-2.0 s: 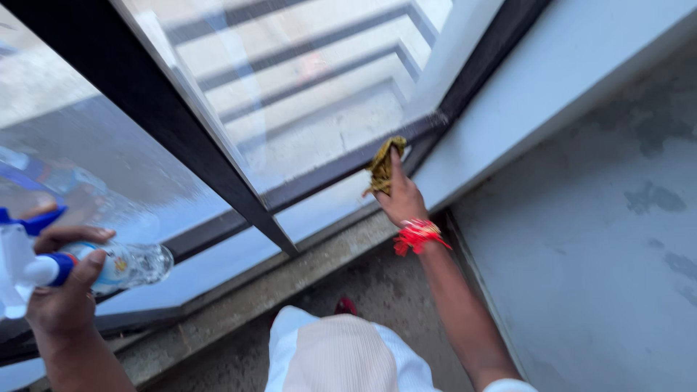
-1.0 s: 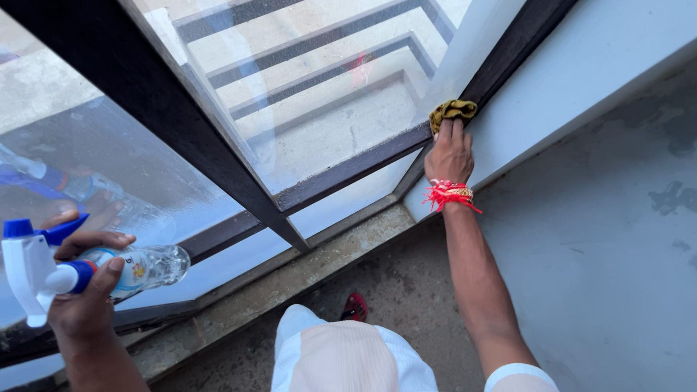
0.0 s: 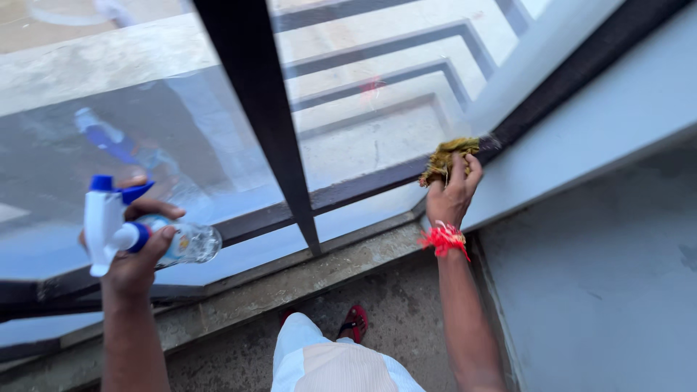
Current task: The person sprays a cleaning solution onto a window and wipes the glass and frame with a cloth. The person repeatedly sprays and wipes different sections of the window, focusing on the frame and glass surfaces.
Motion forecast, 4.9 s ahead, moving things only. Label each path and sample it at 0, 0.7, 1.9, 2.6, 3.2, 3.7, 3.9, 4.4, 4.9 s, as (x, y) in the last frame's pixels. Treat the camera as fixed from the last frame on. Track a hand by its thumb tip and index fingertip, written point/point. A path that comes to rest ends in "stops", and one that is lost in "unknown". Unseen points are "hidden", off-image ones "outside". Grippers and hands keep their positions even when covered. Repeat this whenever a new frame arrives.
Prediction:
clear spray bottle with white and blue trigger: (147, 236) (143, 241) (138, 243) (141, 240) (132, 246) (123, 240) (124, 244) (107, 254) (133, 258)
yellow cleaning cloth: (449, 158) (429, 168) (459, 169) (447, 172) (445, 181) (461, 164) (473, 166) (442, 179) (362, 202)
left hand: (172, 229)/(141, 188) (168, 230)/(142, 190) (164, 236)/(137, 190) (165, 233)/(141, 188) (157, 235)/(132, 191) (146, 236)/(121, 191) (145, 238)/(122, 193) (131, 246)/(107, 206) (160, 249)/(134, 208)
right hand: (441, 179)/(461, 150) (418, 182)/(427, 173) (453, 170)/(467, 171) (445, 169)/(451, 178) (443, 179)/(461, 179) (461, 168)/(473, 165) (462, 170)/(474, 171) (435, 179)/(447, 175) (359, 203)/(369, 198)

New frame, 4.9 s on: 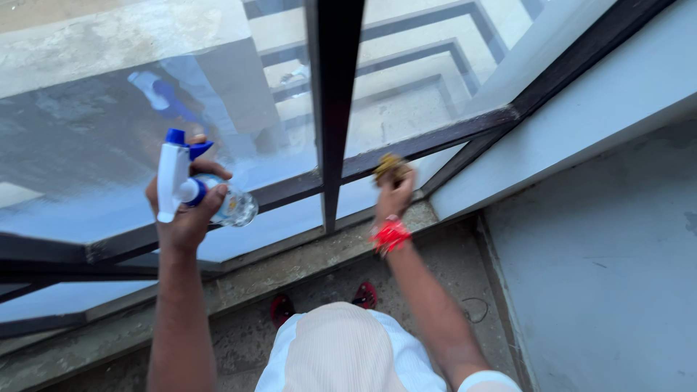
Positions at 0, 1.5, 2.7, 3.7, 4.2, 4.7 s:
clear spray bottle with white and blue trigger: (203, 193) (312, 263) (295, 269) (293, 272) (289, 275) (276, 280)
yellow cleaning cloth: (390, 169) (332, 185) (384, 156) (375, 160) (342, 170) (325, 173)
left hand: (227, 186)/(204, 145) (323, 258)/(317, 227) (307, 269)/(303, 237) (305, 268)/(300, 235) (301, 271)/(296, 238) (290, 277)/(281, 243)
right hand: (387, 170)/(397, 165) (333, 187)/(343, 183) (370, 166)/(368, 152) (378, 170)/(380, 151) (331, 194)/(342, 165) (311, 214)/(312, 173)

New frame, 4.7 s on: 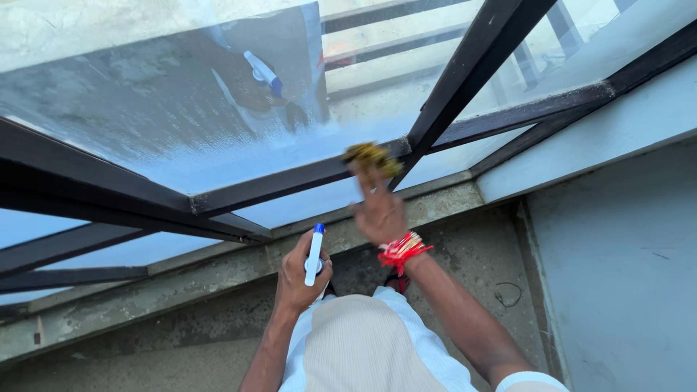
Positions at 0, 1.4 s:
right hand: (352, 201)/(358, 158) (346, 176)/(371, 148)

